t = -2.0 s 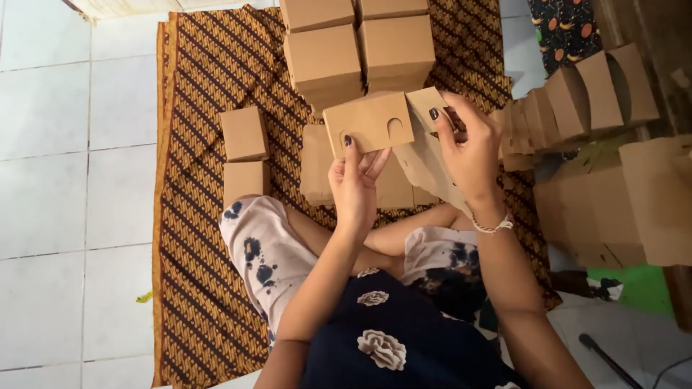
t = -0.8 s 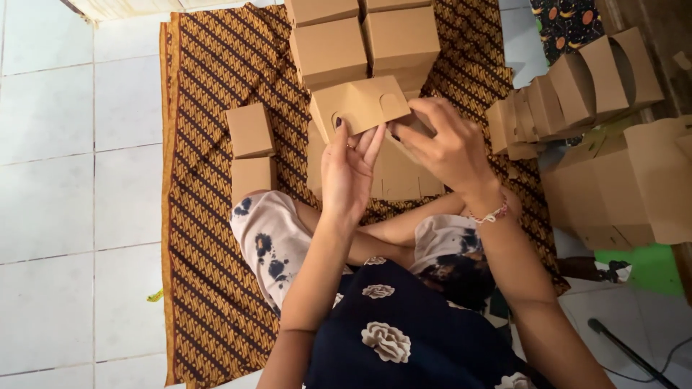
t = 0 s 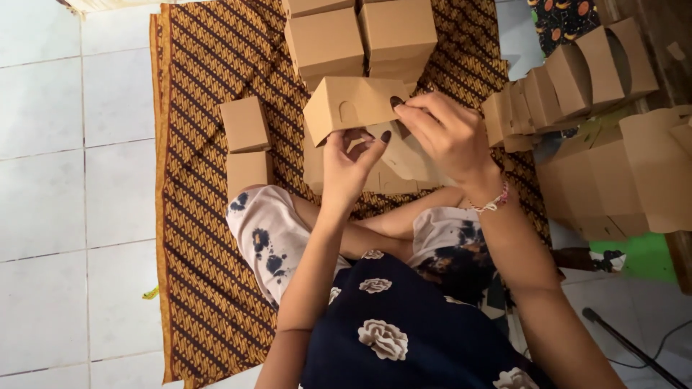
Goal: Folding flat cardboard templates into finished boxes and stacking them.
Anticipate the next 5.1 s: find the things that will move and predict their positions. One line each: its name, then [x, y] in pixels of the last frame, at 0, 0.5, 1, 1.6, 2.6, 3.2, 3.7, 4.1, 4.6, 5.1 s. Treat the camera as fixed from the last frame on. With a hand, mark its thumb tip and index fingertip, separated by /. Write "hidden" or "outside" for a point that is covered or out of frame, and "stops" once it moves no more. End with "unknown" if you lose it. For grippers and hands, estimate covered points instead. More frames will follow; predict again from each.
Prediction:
brown cardboard box: [365, 113] [361, 112] [364, 121] [367, 121] [364, 118] [367, 119] [366, 115] [351, 109] [332, 110] [338, 121]
left hand: [390, 145]/[365, 124] [393, 140]/[373, 121] [373, 140]/[377, 131] [370, 135]/[377, 128] [374, 132]/[382, 127] [374, 134]/[381, 129] [374, 130]/[384, 126] [362, 122]/[361, 116] [341, 114]/[330, 103] [331, 115]/[336, 108]
right hand: [399, 108]/[400, 112] [395, 105]/[395, 113] [392, 113]/[397, 119] [392, 118]/[395, 119] [393, 114]/[390, 119] [397, 114]/[395, 115] [399, 117]/[396, 117] [394, 134]/[380, 113] [401, 159]/[410, 141] [404, 132]/[410, 140]

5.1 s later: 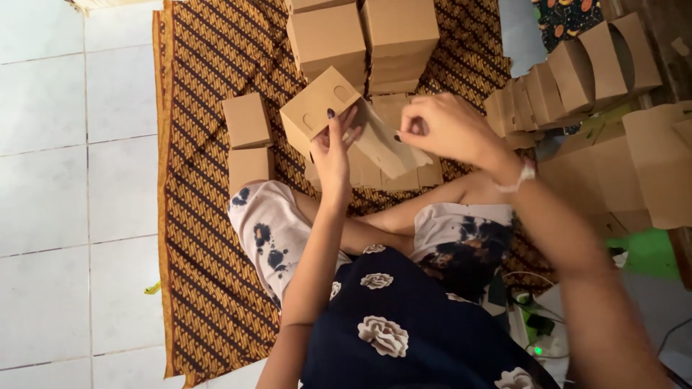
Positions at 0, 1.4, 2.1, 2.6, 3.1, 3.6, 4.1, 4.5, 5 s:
brown cardboard box: [341, 117] [348, 126] [352, 155] [348, 155] [344, 154] [348, 156] [348, 156] [349, 156] [343, 156]
left hand: [334, 111]/[338, 103] [400, 138]/[415, 135] [399, 136]/[412, 126] [399, 135]/[411, 127] [397, 137]/[408, 125] [403, 144]/[410, 131] [400, 145]/[409, 135] [398, 147]/[403, 138] [391, 146]/[397, 136]
right hand: [407, 128]/[413, 136] [413, 111]/[400, 104] [424, 108]/[422, 105] [424, 107]/[424, 107] [422, 105]/[425, 107] [431, 110]/[427, 106] [431, 116]/[430, 112] [428, 111]/[424, 110] [422, 108]/[418, 112]

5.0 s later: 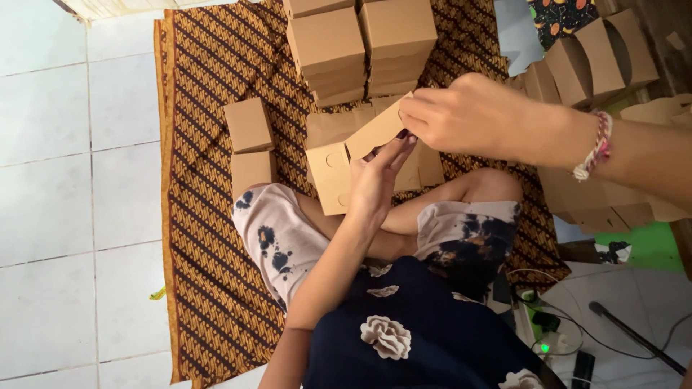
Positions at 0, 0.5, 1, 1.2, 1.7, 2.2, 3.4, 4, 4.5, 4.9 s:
brown cardboard box: [350, 153] [346, 138] [352, 145] [363, 144] [362, 137] [381, 127] [387, 138] [388, 110] stops
left hand: [397, 143]/[404, 133] [388, 135]/[378, 128] [349, 143]/[346, 142] [338, 147]/[338, 147] [301, 142]/[305, 137] [308, 134]/[329, 121] [378, 135]/[374, 144] [396, 127]/[396, 108] [407, 126]/[404, 110] [409, 128]/[401, 112]
right hand: [428, 104]/[424, 108] [425, 135]/[416, 133] [444, 120]/[444, 82] [440, 108]/[438, 73] [437, 116]/[438, 95] [445, 96]/[441, 94] [420, 115]/[423, 119] [437, 99]/[441, 96] [429, 104]/[432, 104] [423, 114]/[425, 111]

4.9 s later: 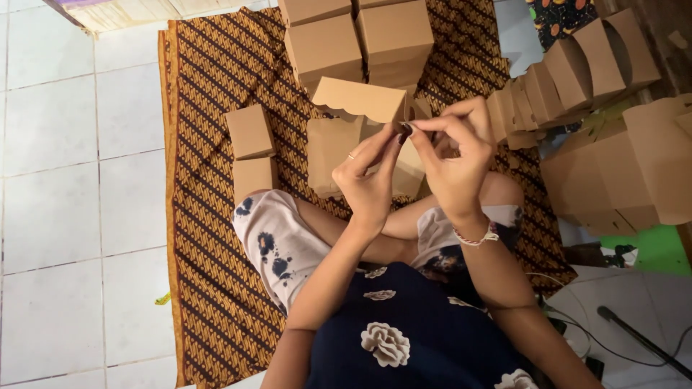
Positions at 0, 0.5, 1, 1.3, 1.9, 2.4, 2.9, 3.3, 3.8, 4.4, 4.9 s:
brown cardboard box: [378, 121] [376, 116] [370, 112] [370, 115] [391, 123] [384, 114] [371, 123] [358, 135] [350, 130] [363, 129] [365, 138]
left hand: [399, 137]/[390, 122] [396, 133]/[384, 115] [397, 140]/[386, 113] [404, 149]/[397, 117] [277, 145]/[280, 123] [317, 166]/[330, 154] [331, 156]/[343, 151] [341, 152]/[350, 145] [329, 141]/[324, 129] [294, 153]/[288, 124] [320, 146]/[302, 114]
right hand: [412, 124]/[413, 121] [420, 118]/[418, 115] [404, 123]/[401, 123] [393, 126]/[415, 108] [472, 96]/[465, 58] [458, 111]/[463, 86] [447, 135]/[435, 91] [422, 148]/[400, 124] [407, 166]/[381, 128] [392, 172]/[388, 138] [396, 158]/[383, 156]

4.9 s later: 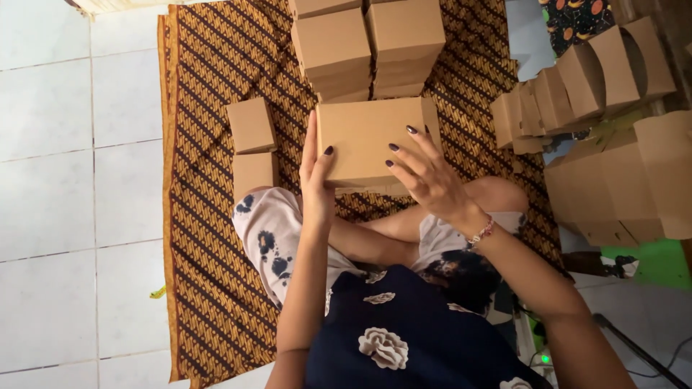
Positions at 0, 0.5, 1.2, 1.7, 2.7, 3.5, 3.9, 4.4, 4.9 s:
brown cardboard box: [371, 140] [360, 136] [359, 0] outside [326, 4] stops
left hand: [325, 148]/[308, 114] [319, 151]/[291, 122] [273, 191]/[257, 180] [268, 186]/[262, 180] [268, 185]/[263, 179] [268, 190]/[267, 184] stops
right hand: [401, 161]/[389, 160] [407, 147]/[421, 114] [398, 4]/outside outside [367, 39]/outside [421, 169]/[449, 161] [433, 161]/[449, 156] [441, 157]/[443, 156] [443, 155]/[439, 155]

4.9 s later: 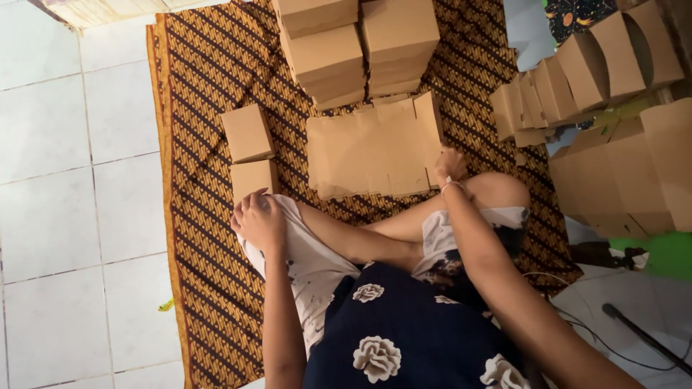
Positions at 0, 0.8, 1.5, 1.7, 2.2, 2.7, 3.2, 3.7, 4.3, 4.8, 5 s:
brown cardboard box template: [375, 147] [373, 130] [335, 185] [341, 183] [397, 212] [387, 194] [392, 186] [408, 137] [389, 138] [388, 138] [380, 134]
left hand: [267, 199]/[266, 193] [277, 193]/[267, 180] [338, 184]/[302, 143] [338, 190]/[332, 145] [372, 231]/[392, 191] [351, 184]/[325, 179] [348, 171]/[346, 198] [379, 167]/[384, 145] [429, 166]/[418, 145] [429, 164]/[414, 143] [425, 161]/[411, 142]
right hand: [444, 151]/[441, 151] [441, 153]/[444, 138] [378, 216]/[359, 200] [396, 219]/[378, 186] [436, 155]/[432, 129] [444, 152]/[443, 157] [434, 159]/[426, 166] [479, 125]/[481, 130] [467, 140]/[467, 143] [460, 142]/[460, 147] [448, 146]/[447, 153]

